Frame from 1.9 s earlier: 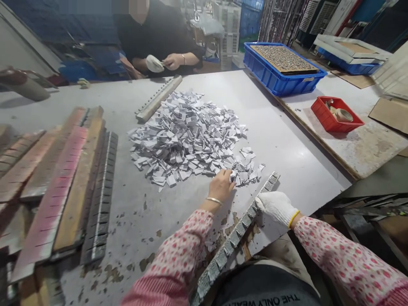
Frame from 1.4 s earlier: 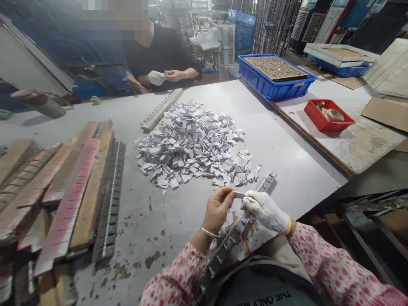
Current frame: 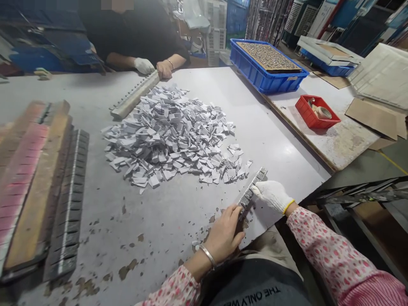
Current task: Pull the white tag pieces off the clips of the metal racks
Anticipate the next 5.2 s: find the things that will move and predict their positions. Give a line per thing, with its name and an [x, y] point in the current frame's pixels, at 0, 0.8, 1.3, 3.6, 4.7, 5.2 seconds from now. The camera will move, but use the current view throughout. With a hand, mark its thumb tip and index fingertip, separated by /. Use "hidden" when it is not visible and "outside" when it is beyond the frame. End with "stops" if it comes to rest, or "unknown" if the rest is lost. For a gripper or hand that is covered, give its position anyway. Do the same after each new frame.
silver metal clip rack: [242, 210] [223, 232] [227, 238] [227, 238] [227, 238] [241, 206]
white tag piece: hidden [216, 174] [238, 232] hidden hidden hidden
white tag piece: hidden hidden hidden [241, 206] [241, 212] [254, 183]
left hand: [240, 232]/[245, 208] [217, 178]/[217, 173] [239, 229]/[233, 234] [238, 204]/[238, 209] [240, 210]/[234, 221] [241, 226]/[243, 205]
right hand: [253, 187]/[259, 192] [244, 193]/[251, 200] [238, 216]/[243, 230] [244, 201]/[245, 210] [247, 207]/[244, 220] [255, 182]/[260, 187]

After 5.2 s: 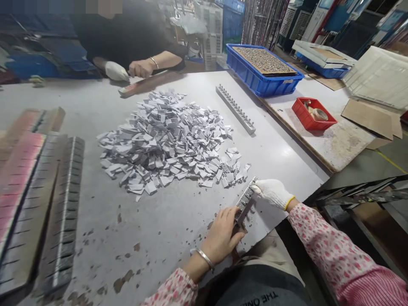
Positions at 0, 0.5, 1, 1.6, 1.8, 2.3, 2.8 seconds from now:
silver metal clip rack: [240, 212] [224, 231] [224, 239] [227, 241] stops
white tag piece: hidden hidden [216, 182] [232, 209] [230, 211] [241, 240] [242, 221]
left hand: [240, 231]/[242, 210] [222, 184]/[221, 180] [215, 189]/[214, 189] [234, 214]/[230, 213] [234, 215]/[232, 206] [239, 232]/[231, 242] [245, 225]/[232, 244]
right hand: [254, 186]/[258, 190] [253, 189]/[256, 193] [252, 188]/[256, 198] [235, 214]/[229, 211] [237, 214]/[238, 217] [241, 226]/[245, 239] [243, 213]/[244, 230]

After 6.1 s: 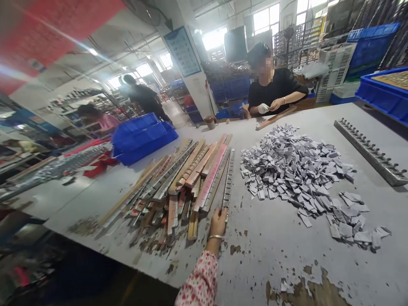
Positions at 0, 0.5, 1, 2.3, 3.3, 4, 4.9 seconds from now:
dark grey slotted metal rack: hidden [284, 186] [331, 255] hidden outside outside outside
white tag piece: hidden hidden hidden hidden hidden [277, 278] outside

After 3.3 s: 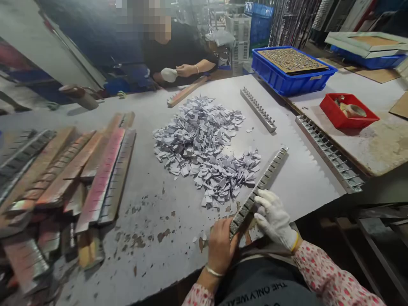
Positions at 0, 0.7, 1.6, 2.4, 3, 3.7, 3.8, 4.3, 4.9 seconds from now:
white tag piece: hidden [225, 191] [244, 248] [244, 234] hidden hidden hidden hidden hidden
white tag piece: hidden hidden hidden hidden hidden [228, 213] [231, 219] [242, 229] [248, 218]
left hand: [234, 230]/[234, 220] [224, 192]/[226, 198] [242, 250]/[236, 269] [239, 235]/[238, 226] [229, 225]/[229, 219] [225, 213]/[227, 213] [227, 219]/[227, 219] [240, 232]/[242, 232] [244, 234]/[240, 220]
right hand: [259, 212]/[258, 198] [252, 198]/[249, 195] [245, 241]/[249, 256] [245, 233]/[253, 235] [240, 231]/[248, 233] [232, 217]/[230, 214] [235, 219]/[235, 218] [246, 227]/[251, 238] [251, 216]/[259, 224]

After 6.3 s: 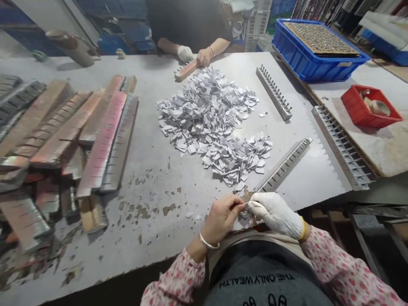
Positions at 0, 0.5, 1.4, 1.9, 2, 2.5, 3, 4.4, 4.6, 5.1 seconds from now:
white tag piece: [246, 205] [256, 220] [260, 196] hidden hidden hidden hidden hidden hidden hidden
white tag piece: hidden hidden hidden [241, 187] [249, 190] [260, 212] [261, 211] [265, 188] [268, 187] [261, 210]
left hand: [244, 204]/[244, 210] [256, 223]/[246, 236] [245, 215]/[247, 204] [243, 190]/[245, 185] [251, 193]/[251, 190] [258, 212]/[255, 216] [258, 211]/[259, 218] [249, 209]/[255, 191] [257, 208]/[254, 191] [258, 206]/[252, 218]
right hand: [250, 203]/[255, 212] [259, 215]/[264, 232] [261, 195]/[267, 200] [265, 191]/[271, 200] [269, 192]/[270, 200] [264, 213]/[269, 223] [265, 209]/[266, 221] [267, 186]/[276, 194] [267, 186]/[276, 199] [263, 208]/[264, 222]

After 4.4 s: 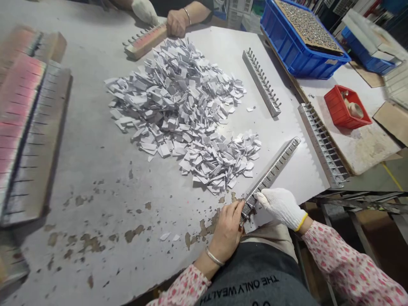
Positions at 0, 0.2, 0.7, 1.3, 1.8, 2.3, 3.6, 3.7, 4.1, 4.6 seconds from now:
dark grey slotted metal rack: [269, 178] [266, 183] [272, 180] [272, 180] [270, 176] [270, 176] [288, 191] [288, 191] [288, 191] [277, 194]
white tag piece: [256, 196] [260, 198] [255, 231] [261, 200] [259, 196] hidden hidden hidden hidden hidden
white tag piece: hidden hidden hidden hidden hidden hidden [252, 220] [252, 221] [255, 231] [274, 195]
left hand: [239, 221]/[245, 201] [250, 225]/[245, 204] [253, 226]/[246, 241] [239, 220]/[247, 201] [238, 220]/[246, 201] [239, 221]/[246, 202] [253, 225]/[253, 222] [251, 224]/[252, 225] [251, 233]/[243, 240] [233, 233]/[240, 215]
right hand: [258, 194]/[267, 201] [260, 198]/[268, 210] [259, 229]/[259, 243] [260, 197]/[267, 203] [258, 194]/[266, 200] [258, 199]/[261, 202] [262, 213]/[258, 223] [260, 218]/[257, 227] [264, 228]/[263, 237] [280, 194]/[277, 203]

